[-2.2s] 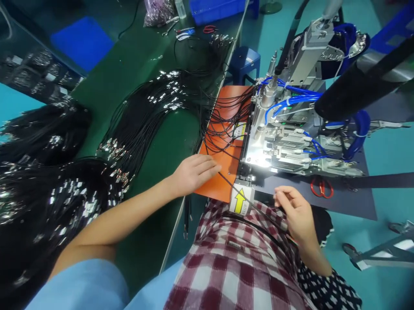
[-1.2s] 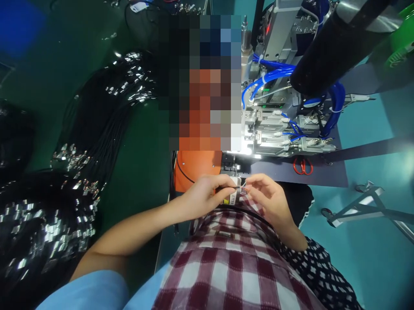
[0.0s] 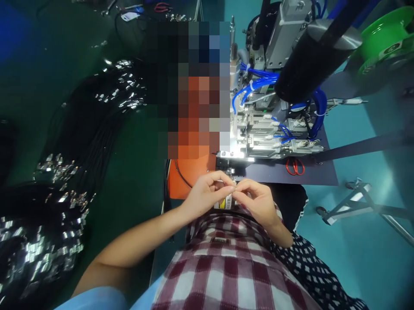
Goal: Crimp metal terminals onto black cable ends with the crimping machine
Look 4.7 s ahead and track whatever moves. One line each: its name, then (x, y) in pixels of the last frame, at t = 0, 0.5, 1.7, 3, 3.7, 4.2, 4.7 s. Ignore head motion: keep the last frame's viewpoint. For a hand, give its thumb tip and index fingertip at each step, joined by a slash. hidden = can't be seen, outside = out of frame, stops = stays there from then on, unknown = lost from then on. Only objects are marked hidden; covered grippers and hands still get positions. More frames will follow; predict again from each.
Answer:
left hand: (238, 188)/(235, 189) (239, 187)/(235, 185) (232, 187)/(225, 189) (231, 185)/(227, 189) (232, 184)/(227, 188) (232, 185)/(228, 189) (221, 172)/(225, 171)
right hand: (232, 191)/(236, 195) (231, 189)/(233, 194) (232, 185)/(233, 189) (232, 186)/(233, 187) (236, 184)/(235, 186) (233, 183)/(234, 189) (235, 168)/(237, 173)

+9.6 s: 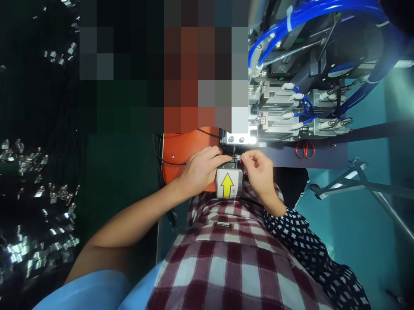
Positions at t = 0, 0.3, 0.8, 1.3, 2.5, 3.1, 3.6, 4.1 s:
black cable: (175, 164) (176, 163) (176, 164) (177, 164) (172, 162) (180, 136) stops
left hand: (220, 160)/(231, 159) (219, 160)/(231, 160) (218, 159)/(230, 159) (219, 166)/(227, 159) (203, 176)/(205, 158) (204, 171)/(205, 153) (196, 173)/(206, 160) (170, 249)/(173, 251)
right hand: (243, 154)/(243, 159) (245, 161)/(245, 165) (244, 160)/(244, 164) (243, 154)/(243, 160) (242, 154)/(242, 160) (264, 157)/(259, 163) (275, 161)/(271, 167) (285, 174)/(281, 178)

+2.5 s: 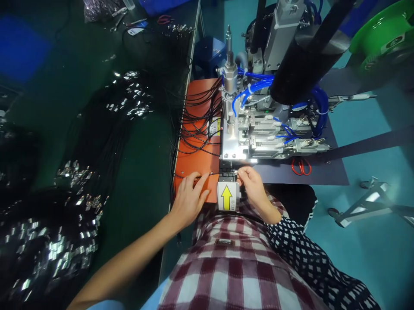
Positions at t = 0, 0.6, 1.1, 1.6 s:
black cable: (181, 177) (188, 156) stops
left hand: (206, 189)/(208, 173) (207, 184)/(207, 168) (199, 183)/(207, 172) (173, 263)/(175, 267)
right hand: (238, 168)/(239, 174) (257, 171)/(255, 178) (266, 174)/(265, 180) (277, 186)/(276, 191)

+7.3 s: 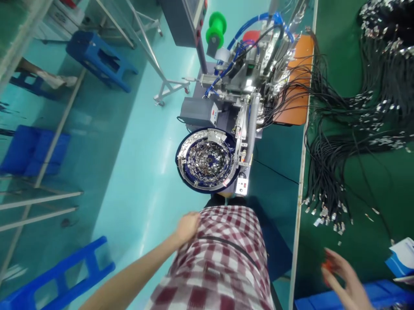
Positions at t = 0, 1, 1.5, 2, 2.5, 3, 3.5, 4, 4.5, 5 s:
orange-handled scissors: (325, 239) (252, 190) (258, 191) (267, 183) (271, 185) (273, 185) (282, 181) (320, 198) (321, 204) (314, 196)
bunch of black cables with metal terminals: (288, 95) (288, 95) (291, 99) (287, 99) (285, 102) (285, 104) (315, 110) outside (337, 128) (344, 120)
left hand: (209, 224)/(209, 221) (241, 182)/(242, 193) (246, 184)/(245, 196) (253, 176)/(252, 189) (256, 179)/(255, 191) (257, 178)/(258, 191) (267, 170)/(266, 184) (300, 180)/(292, 194) (300, 184)/(293, 198) (300, 183)/(290, 196)

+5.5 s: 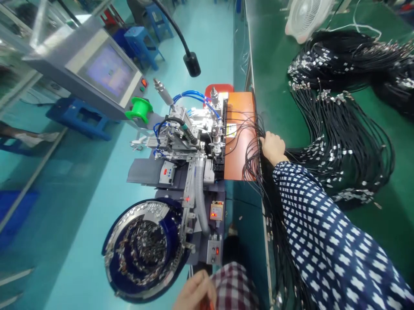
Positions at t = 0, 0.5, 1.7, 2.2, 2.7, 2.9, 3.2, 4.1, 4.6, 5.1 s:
orange-handled scissors: (207, 302) outside (244, 261) (252, 259) (252, 265) (246, 270) outside outside outside outside
bunch of black cables with metal terminals: (264, 177) (264, 177) (264, 177) (264, 177) (264, 177) (264, 177) (264, 177) (264, 189) (258, 188) (258, 188)
black cable with metal terminal: hidden (267, 164) (260, 223) (265, 220) (262, 224) (262, 226) (307, 235) hidden hidden hidden
left hand: (210, 275)/(209, 295) (217, 269)/(213, 289) (261, 221)/(260, 223) (271, 221)/(271, 224) (268, 223)/(265, 224) (266, 227)/(265, 227) (241, 269)/(240, 258) outside outside (172, 303)/outside
right hand: (261, 138)/(265, 138) (263, 166)/(260, 162) (260, 236)/(259, 235) (264, 238)/(264, 237) (265, 235)/(261, 228) (266, 236)/(262, 230) (341, 259)/(310, 247) (272, 220)/(272, 219) (246, 224)/(246, 224) outside

